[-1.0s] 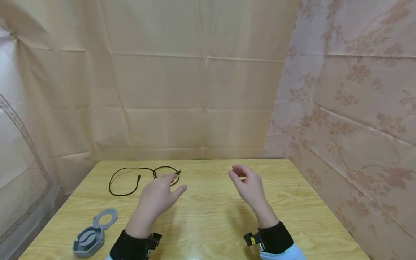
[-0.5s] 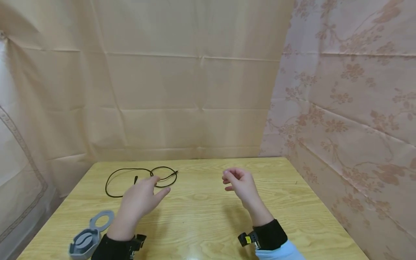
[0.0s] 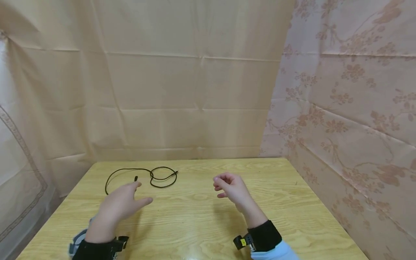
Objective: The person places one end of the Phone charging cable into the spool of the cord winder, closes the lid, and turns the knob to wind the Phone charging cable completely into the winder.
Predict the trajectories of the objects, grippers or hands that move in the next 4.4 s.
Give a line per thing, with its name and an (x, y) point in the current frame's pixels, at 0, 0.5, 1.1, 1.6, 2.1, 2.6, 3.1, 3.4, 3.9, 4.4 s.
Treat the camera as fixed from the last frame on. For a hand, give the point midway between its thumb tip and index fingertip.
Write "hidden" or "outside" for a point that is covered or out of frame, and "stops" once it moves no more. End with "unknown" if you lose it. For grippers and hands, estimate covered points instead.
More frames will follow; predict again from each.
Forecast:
gray cord winder with hinged lid: (79, 240) (79, 240) (79, 240) (79, 240) (96, 238) (98, 238) (101, 230) (107, 218) (124, 207) hidden
left hand: (148, 191) (127, 198) (114, 210) (108, 226) (104, 235) (103, 234) (107, 225) (112, 216) (124, 204) unknown
right hand: (215, 179) (203, 183) (190, 188) (182, 193) (175, 196) (172, 198) (174, 197) (176, 196) (183, 191) unknown

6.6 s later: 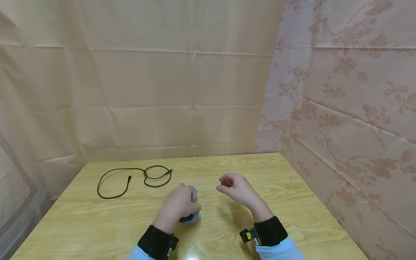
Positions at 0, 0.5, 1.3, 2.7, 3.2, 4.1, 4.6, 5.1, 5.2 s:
gray cord winder with hinged lid: (191, 211) (195, 218) (193, 215) stops
left hand: (196, 206) (202, 210) (200, 198) (186, 207) (187, 213) stops
right hand: (219, 185) (222, 188) (226, 183) (218, 186) (207, 195) (197, 210) (195, 214) stops

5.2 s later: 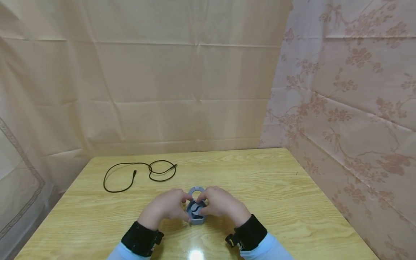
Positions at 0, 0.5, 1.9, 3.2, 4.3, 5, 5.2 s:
left hand: (194, 211) (194, 211) (192, 205) (175, 173) (143, 176) (136, 186) (134, 188)
right hand: (199, 209) (200, 211) (203, 199) (204, 169) (195, 175) stops

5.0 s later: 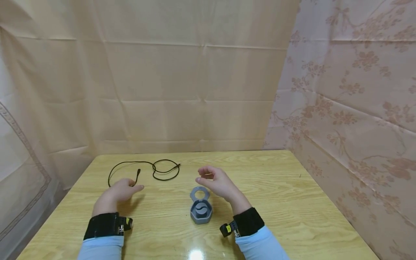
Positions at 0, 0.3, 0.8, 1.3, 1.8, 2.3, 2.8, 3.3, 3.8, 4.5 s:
black phone charging cable: (146, 162) (146, 163) (144, 166) (144, 166) (145, 167) (153, 173) (172, 173) (181, 167) (182, 166) (183, 175)
left hand: (139, 183) (138, 185) (134, 199) (134, 190) (134, 168) (151, 164) (171, 172) (184, 176) (189, 180) (175, 180)
right hand: (197, 175) (197, 176) (196, 176) (198, 176) (203, 166) (199, 167) (193, 173) (192, 178) (192, 180) (214, 175)

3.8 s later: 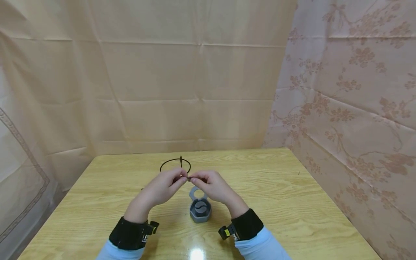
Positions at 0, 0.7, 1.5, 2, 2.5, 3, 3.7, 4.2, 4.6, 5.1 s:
black phone charging cable: (181, 166) (182, 175) (176, 169) (173, 164) (178, 162) (178, 162) (174, 179) (173, 182) (173, 183) (190, 172)
left hand: (188, 180) (174, 180) (153, 173) (140, 168) (119, 168) (110, 165) (101, 164) (123, 163) (155, 160) (191, 173)
right hand: (190, 180) (213, 174) (238, 168) (252, 163) (274, 158) (290, 159) (259, 158) (236, 164) (223, 170) (213, 181)

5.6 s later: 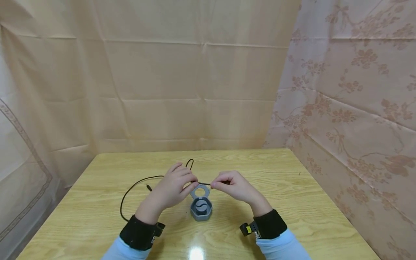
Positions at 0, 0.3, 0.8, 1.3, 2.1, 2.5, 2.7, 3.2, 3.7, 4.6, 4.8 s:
black phone charging cable: (185, 169) (192, 182) (190, 179) (194, 188) (194, 199) (195, 200) (195, 200) (195, 203) stops
left hand: (199, 184) (190, 183) (184, 182) (188, 188) (191, 199) (192, 201) (193, 201) (192, 203) (190, 203) (188, 209) (188, 209)
right hand: (213, 186) (224, 179) (232, 175) (222, 187) (216, 202) (215, 205) (215, 206) (214, 208) stops

